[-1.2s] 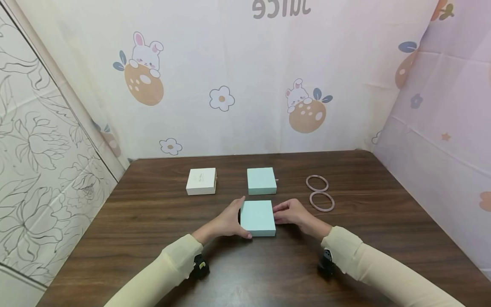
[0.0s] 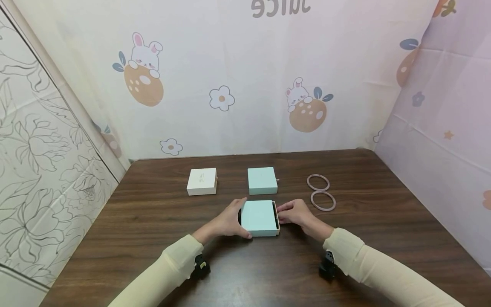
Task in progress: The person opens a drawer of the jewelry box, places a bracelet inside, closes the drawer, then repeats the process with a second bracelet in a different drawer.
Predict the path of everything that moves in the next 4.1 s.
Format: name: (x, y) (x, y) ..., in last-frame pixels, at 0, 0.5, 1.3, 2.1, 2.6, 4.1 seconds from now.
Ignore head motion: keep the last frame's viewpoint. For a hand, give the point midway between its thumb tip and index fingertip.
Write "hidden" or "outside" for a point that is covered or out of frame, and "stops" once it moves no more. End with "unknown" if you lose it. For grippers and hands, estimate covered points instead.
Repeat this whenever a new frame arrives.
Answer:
right hand: (285, 216) (288, 216) (292, 215) (298, 215) (303, 215) (324, 198)

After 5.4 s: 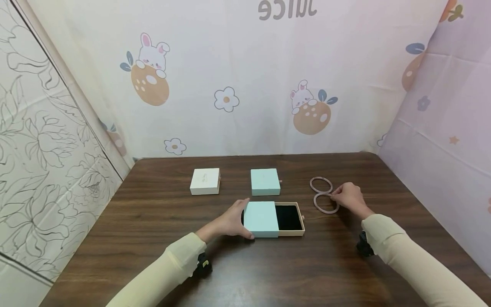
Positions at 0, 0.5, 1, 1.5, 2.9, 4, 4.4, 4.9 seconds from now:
pink bangle bracelet: (326, 203) (328, 205) (322, 208) (312, 210) (288, 216) stops
right hand: (342, 199) (346, 202) (340, 205) (329, 207) (304, 210) (298, 209) (297, 211) (308, 209)

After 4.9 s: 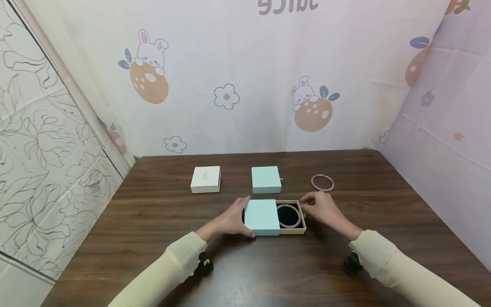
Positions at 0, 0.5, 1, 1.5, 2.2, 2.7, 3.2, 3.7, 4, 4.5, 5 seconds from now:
right hand: (309, 207) (312, 216) (311, 215) (309, 214) (306, 215) (302, 215) (298, 215) (292, 216) (289, 216) (285, 215) (287, 222)

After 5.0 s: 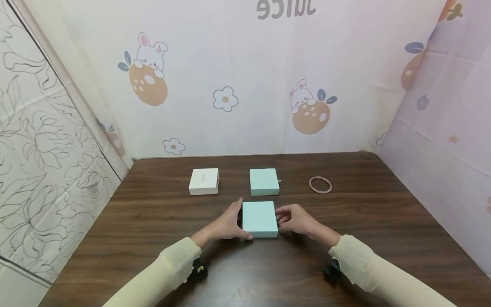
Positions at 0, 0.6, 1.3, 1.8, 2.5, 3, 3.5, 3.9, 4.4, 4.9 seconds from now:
mint green drawer jewelry box: (260, 219) (255, 219) (240, 210) (234, 209) stops
white drawer jewelry box: (204, 181) (204, 181) (204, 181) (204, 181) (204, 181) (204, 181) (203, 181) (203, 181) (205, 177) (218, 177)
left hand: (255, 217) (251, 219) (235, 212) (231, 210) (199, 186) (194, 182) (201, 183) (204, 184) (205, 181) (213, 181)
right hand: (285, 224) (279, 226) (261, 218) (258, 214) (250, 182) (232, 177) (222, 188) (220, 187) (222, 180) (235, 180)

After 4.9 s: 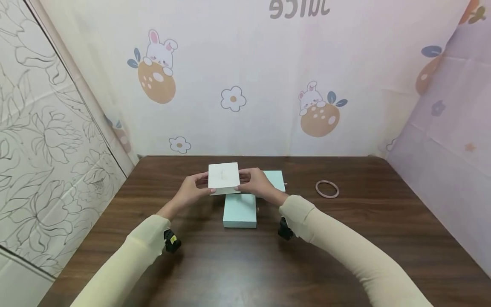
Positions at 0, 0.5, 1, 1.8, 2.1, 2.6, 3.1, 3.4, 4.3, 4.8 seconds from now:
white drawer jewelry box: (224, 178) (246, 187) (268, 201) (285, 223) (285, 227) stops
left hand: (219, 181) (238, 190) (259, 206) (277, 228) (276, 233) (276, 235) (281, 227) (286, 230) stops
right hand: (241, 181) (265, 191) (290, 207) (308, 231) (307, 235) (308, 237) (311, 228) stops

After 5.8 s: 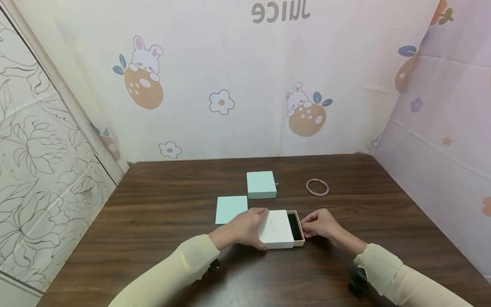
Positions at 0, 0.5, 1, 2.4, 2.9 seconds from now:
right hand: (310, 229) (312, 229) (315, 228) (324, 227) (324, 227)

